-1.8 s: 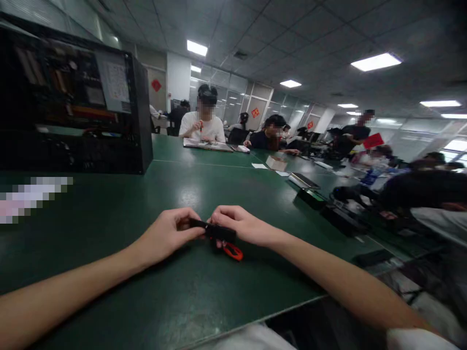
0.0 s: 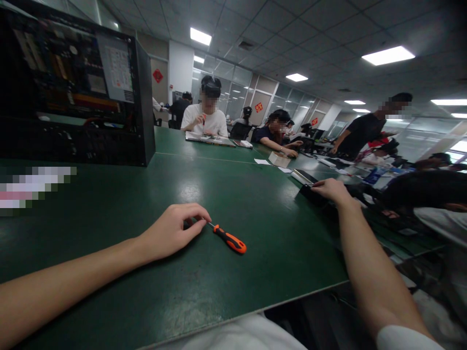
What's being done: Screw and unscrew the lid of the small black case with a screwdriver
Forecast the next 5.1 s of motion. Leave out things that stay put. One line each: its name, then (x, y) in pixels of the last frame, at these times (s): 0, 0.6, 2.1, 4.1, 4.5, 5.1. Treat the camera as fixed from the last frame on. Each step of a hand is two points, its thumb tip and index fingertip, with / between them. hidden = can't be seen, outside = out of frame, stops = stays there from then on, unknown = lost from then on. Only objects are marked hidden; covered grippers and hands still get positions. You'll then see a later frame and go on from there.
orange and black screwdriver: (227, 237) (227, 237) (227, 237) (225, 220) (216, 190) (208, 179)
small black case: hidden hidden hidden hidden (277, 202) (213, 231)
flat black case lid: hidden hidden hidden hidden (277, 195) (213, 224)
left hand: (207, 222)/(211, 226) (206, 223)/(211, 227) (207, 225)/(215, 224) (206, 221)/(209, 226) (197, 200)/(202, 199) (193, 196)/(199, 197)

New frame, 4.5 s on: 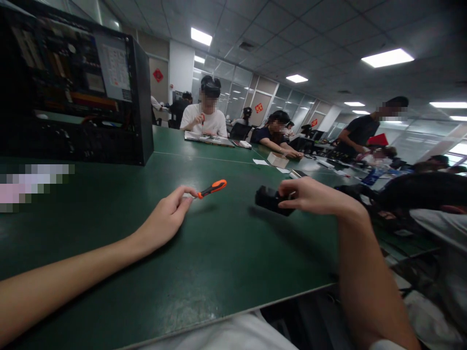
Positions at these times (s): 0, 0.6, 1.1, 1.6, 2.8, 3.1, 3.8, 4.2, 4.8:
orange and black screwdriver: (211, 190) (203, 179) (205, 178) (212, 189) (222, 211) (223, 212) (241, 190) (235, 192) (219, 193)
small black case: (274, 202) (209, 231) (210, 226) (198, 234) (196, 229) (196, 230) (202, 230) stops
flat black case lid: (274, 195) (208, 224) (210, 219) (199, 227) (197, 225) (197, 226) (203, 226) stops
left hand: (193, 199)/(198, 198) (189, 195)/(195, 196) (190, 197)/(197, 198) (192, 205)/(202, 209) (206, 246)/(210, 209) (206, 250)/(210, 210) (212, 248)/(209, 209) (214, 247)/(211, 209) (216, 243)/(211, 210)
right hand: (279, 207)/(282, 203) (216, 238)/(210, 215) (215, 236)/(210, 215) (208, 226)/(200, 219) (216, 203)/(214, 221) (216, 206)/(212, 224) (232, 193)/(242, 153) (229, 199)/(232, 168) (213, 207)/(198, 206)

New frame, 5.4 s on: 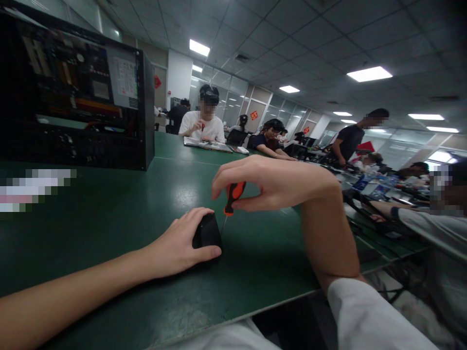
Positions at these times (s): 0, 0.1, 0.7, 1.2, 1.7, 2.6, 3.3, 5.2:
orange and black screwdriver: (232, 200) (233, 198) (227, 187) (219, 191) (222, 186) (225, 183) (219, 192) hidden
small black case: (208, 235) (208, 234) (207, 236) (209, 235) (209, 238) (210, 242) (207, 241) (199, 239)
flat black case lid: (209, 230) (208, 229) (208, 230) (210, 229) (210, 232) (211, 236) (208, 235) (199, 235)
left hand: (221, 248)/(216, 215) (219, 247)/(216, 215) (220, 249)/(215, 214) (221, 250)/(215, 215) (221, 250)/(215, 214) (220, 253)/(221, 226) (220, 251)/(220, 225) (209, 257)/(210, 233)
right hand: (232, 210)/(215, 208) (229, 206)/(216, 202) (222, 195)/(220, 193) (214, 197)/(212, 195) (215, 190)/(215, 188) (216, 185)/(221, 185) (218, 195)/(206, 199) unknown

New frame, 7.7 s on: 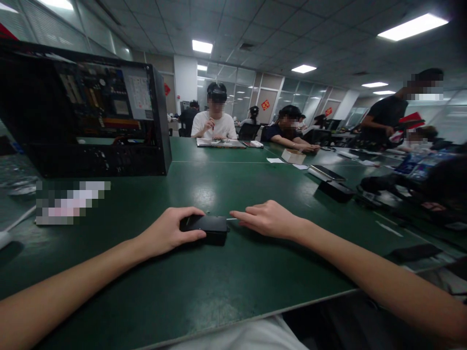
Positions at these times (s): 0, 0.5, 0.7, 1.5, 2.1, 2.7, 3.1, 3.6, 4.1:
small black case: (207, 231) (215, 233) (215, 231) (225, 241) stops
flat black case lid: (207, 224) (216, 225) (216, 224) (225, 233) stops
left hand: (209, 233)/(208, 219) (214, 237)/(215, 220) (214, 235)/(213, 221) (221, 248)/(223, 230) stops
right hand: (244, 223)/(233, 214) (242, 222)/(233, 214) (244, 219)/(234, 212) (243, 227)/(229, 222) (248, 224)/(240, 220) (246, 222)/(245, 217) (243, 225)/(238, 218) (240, 221)/(235, 221) (245, 218)/(241, 215)

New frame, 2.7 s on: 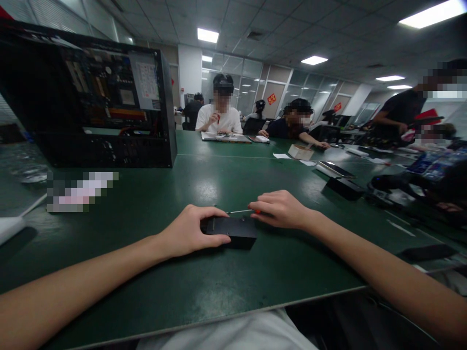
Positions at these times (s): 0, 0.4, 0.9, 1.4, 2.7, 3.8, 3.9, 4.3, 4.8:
orange and black screwdriver: (260, 211) (254, 213) (249, 216) (253, 209) (233, 211) (253, 260) (249, 264) (233, 275) (216, 285)
small black case: (232, 233) (232, 233) (234, 234) (232, 234) (230, 236) (375, 212) (383, 211) stops
flat black case lid: (232, 227) (232, 226) (234, 227) (231, 228) (210, 212) (235, 232) (236, 231) (239, 236) (254, 231)
left hand: (231, 241)/(230, 222) (231, 242)/(229, 222) (230, 242)/(229, 223) (230, 241)/(231, 223) (207, 205)/(209, 205) (229, 222)/(229, 225) (230, 221)/(230, 224) (233, 224)/(233, 228) (234, 237)/(237, 227)
right hand: (253, 216)/(252, 211) (250, 219)/(245, 212) (247, 215)/(242, 215) (252, 212)/(248, 209) (230, 255)/(222, 221) unknown

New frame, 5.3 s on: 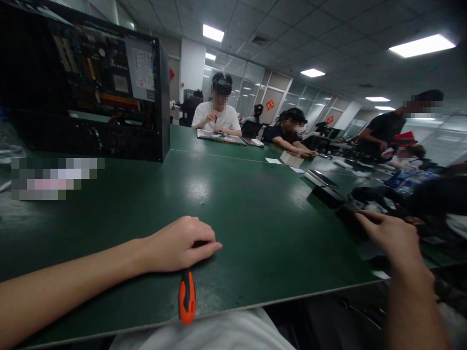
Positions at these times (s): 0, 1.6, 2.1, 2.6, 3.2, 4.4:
orange and black screwdriver: (187, 290) (182, 290) (210, 254) (221, 230) (204, 182) (227, 189)
flat black case lid: (331, 192) (331, 192) (331, 193) (330, 190) (223, 217) (226, 219)
small black case: (328, 197) (328, 197) (330, 200) (328, 197) (223, 226) (225, 227)
left hand: (221, 248)/(206, 258) (219, 258)/(197, 262) (216, 240)/(202, 241) (212, 233)/(217, 229) (205, 203)/(205, 178) (207, 219)/(217, 197)

